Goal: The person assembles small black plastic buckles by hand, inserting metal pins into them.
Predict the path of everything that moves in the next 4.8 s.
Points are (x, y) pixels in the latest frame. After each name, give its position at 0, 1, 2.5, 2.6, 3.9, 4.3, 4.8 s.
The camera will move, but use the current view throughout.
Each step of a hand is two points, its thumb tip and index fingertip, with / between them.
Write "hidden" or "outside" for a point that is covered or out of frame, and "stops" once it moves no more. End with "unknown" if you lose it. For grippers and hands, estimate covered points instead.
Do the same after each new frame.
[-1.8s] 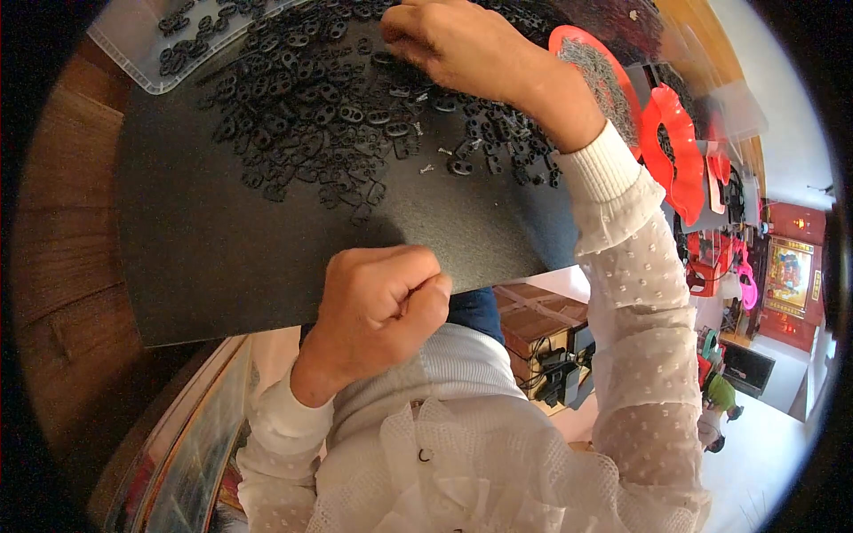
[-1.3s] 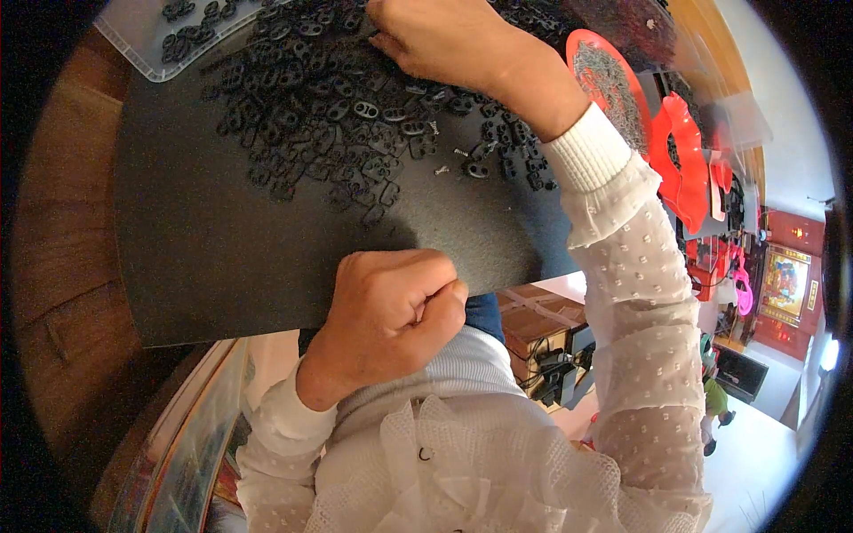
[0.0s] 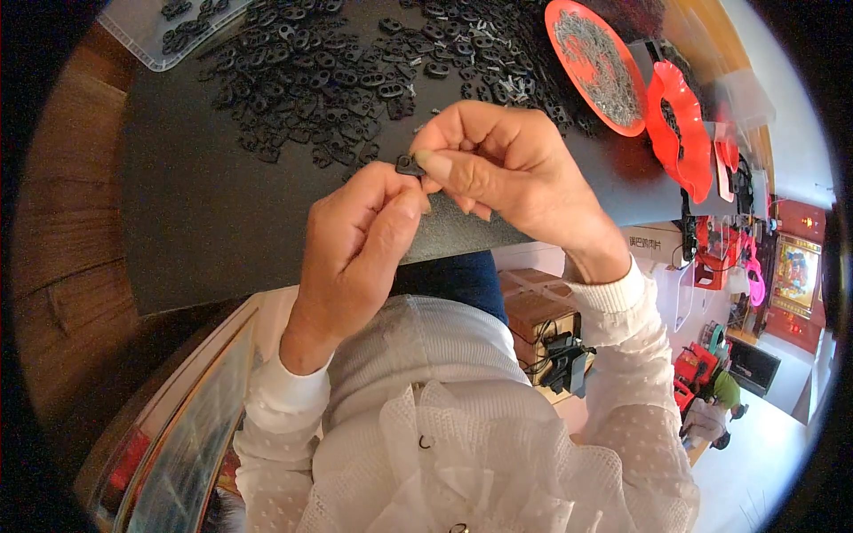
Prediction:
black plastic buckle insert: (409, 165) (422, 213) (424, 222) (424, 222) (425, 226) (424, 226) (408, 218)
left hand: (410, 193)/(411, 212) (410, 214)/(394, 235) (409, 226)/(396, 239) (409, 226)/(395, 239) (410, 230)/(401, 239) (410, 232)/(399, 239) (399, 223)/(401, 232)
right hand: (427, 162)/(417, 159) (479, 119)/(477, 104) (481, 30)/(482, 22) (474, 31)/(475, 23) (455, 19)/(452, 13) (445, 28)/(449, 25) (443, 51)/(446, 44)

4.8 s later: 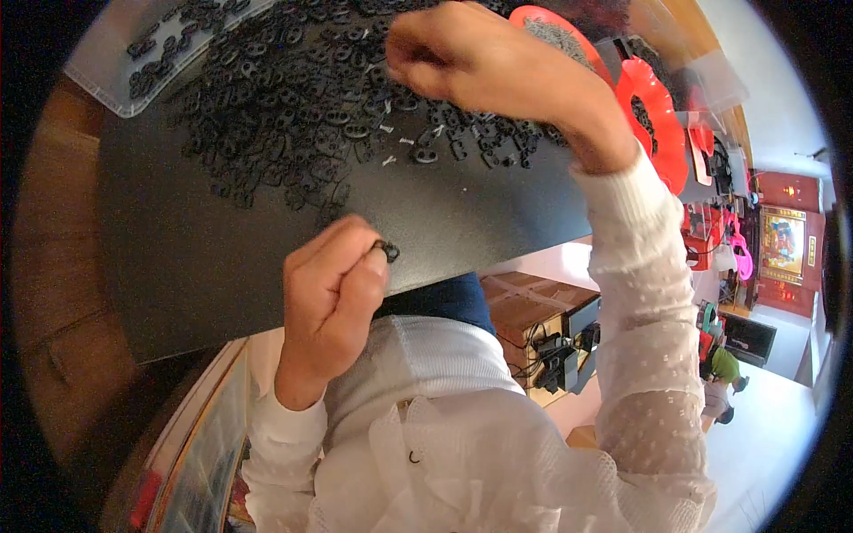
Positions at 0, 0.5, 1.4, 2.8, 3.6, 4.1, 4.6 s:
black plastic buckle insert: (385, 251) (376, 239) (365, 235) (391, 249) (390, 249) (389, 255) (388, 257)
left hand: (377, 257)/(380, 265) (357, 248)/(391, 223) (350, 240)/(382, 228) (377, 253)/(370, 269) (380, 254)/(370, 270) (377, 258)/(368, 276) (376, 258)/(365, 279)
right hand: (407, 76)/(410, 67) (418, 199)/(421, 187) (414, 217)/(392, 198) (398, 232)/(430, 224) (389, 238)/(415, 236) (400, 243)/(416, 235) (400, 252)/(409, 237)

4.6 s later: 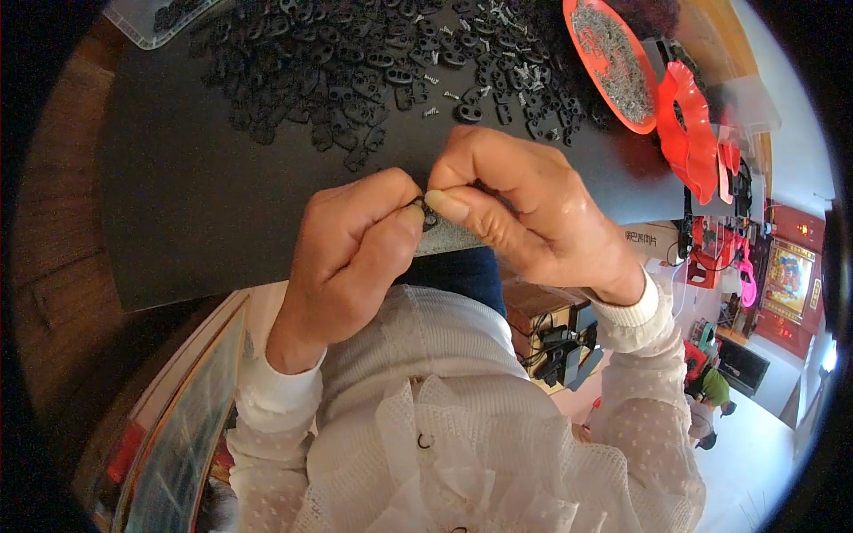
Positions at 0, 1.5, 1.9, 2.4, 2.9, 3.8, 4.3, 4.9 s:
black plastic buckle insert: (424, 213) (428, 228) (432, 231) (430, 232) (428, 232) (428, 228) (433, 225) (418, 215)
left hand: (412, 212)/(396, 234) (415, 227)/(402, 239) (415, 232)/(399, 242) (414, 235)/(401, 242) (413, 233)/(398, 242) (414, 230)/(401, 238) (416, 228)/(402, 235) (406, 216)/(397, 231)
right hand: (442, 207)/(452, 193) (460, 5)/(462, 0) (483, 7)/(475, 2) (499, 24)/(487, 14) (468, 19)/(468, 14) (464, 25)/(475, 19) (454, 23)/(464, 14) (433, 100)/(459, 121)

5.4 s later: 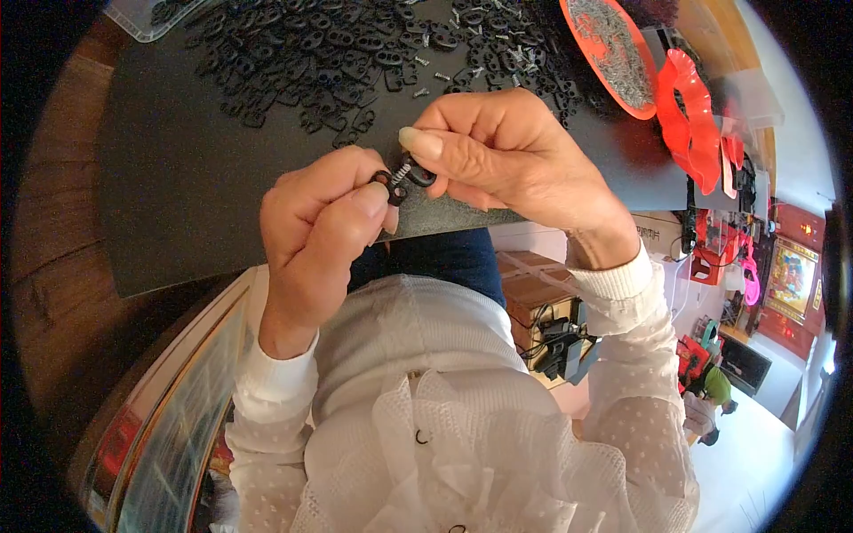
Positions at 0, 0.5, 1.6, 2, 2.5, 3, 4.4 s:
black plastic buckle insert: (388, 187) (372, 177) (392, 202) (399, 202) (399, 180) (394, 173) (413, 187)
small metal spring: (401, 172) (379, 160) (410, 194) (413, 193) hidden hidden hidden
black oval buckle shell: (418, 171) (394, 177) (438, 173) (429, 184) (420, 173) (409, 170) (424, 187)
left hand: (368, 186)/(379, 213) (344, 180)/(374, 194) (379, 197)/(376, 224) (383, 199)/(371, 229) (392, 192)/(386, 220) (388, 181)/(392, 211) (395, 175)/(388, 210)
right hand: (408, 140)/(426, 176) (395, 173)/(387, 162) (436, 147)/(456, 187) (424, 163)/(445, 192) (417, 162)/(441, 178) (407, 177)/(425, 176) (429, 215)/(419, 151)

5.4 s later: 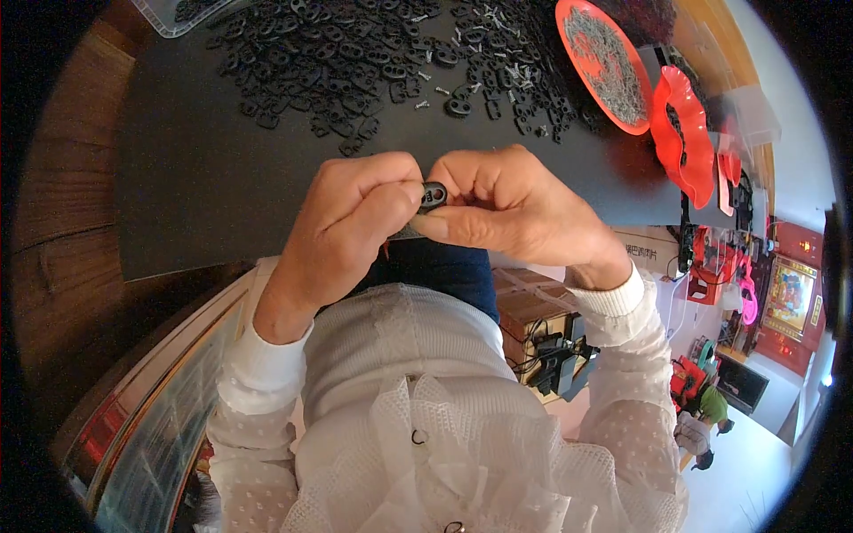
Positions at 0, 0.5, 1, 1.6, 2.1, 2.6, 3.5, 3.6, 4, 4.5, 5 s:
black oval buckle shell: (433, 196) (433, 201) (427, 204) (417, 201) (427, 203) (591, 153) (703, 132) (702, 132) hidden hidden hidden
left hand: (409, 186)/(391, 211) (404, 189)/(392, 219) (404, 183)/(388, 217) (399, 188)/(388, 213) (401, 192)/(383, 222) (385, 189)/(392, 210) (408, 191)/(372, 221) (407, 191)/(371, 221) (407, 206)/(370, 226) (416, 210)/(376, 234) unknown
right hand: (426, 230)/(441, 223) (440, 230)/(436, 179) (421, 231)/(437, 181) (405, 228)/(442, 192) (455, 208)/(457, 196) (414, 237)/(434, 205) (709, 132)/(701, 135) (707, 131)/(700, 135) (702, 120)/(697, 112) (590, 79)/(589, 66) (583, 52)/(583, 42)

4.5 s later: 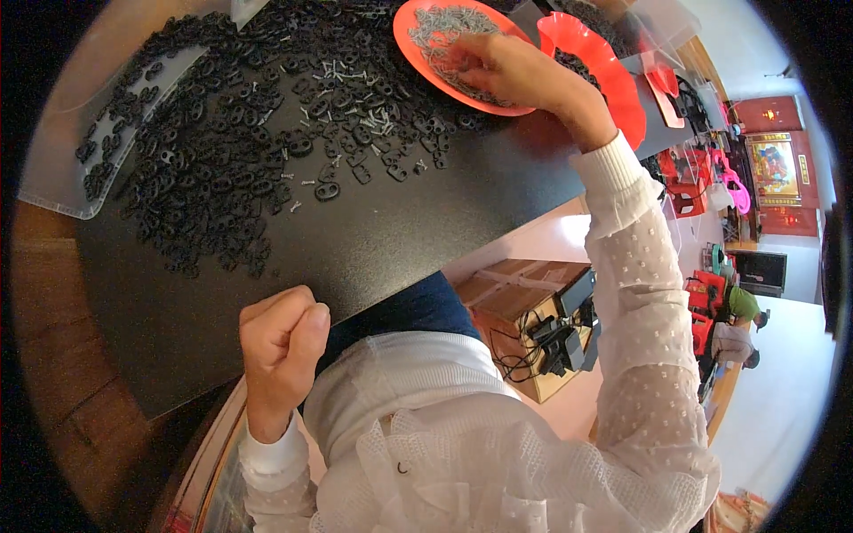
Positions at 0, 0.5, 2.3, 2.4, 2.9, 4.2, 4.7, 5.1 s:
right hand: (463, 75)/(459, 61) (448, 49)/(446, 37) outside/(484, 479) outside outside (300, 279)/(294, 270) (304, 324)/(300, 297) (288, 313)/(327, 296)

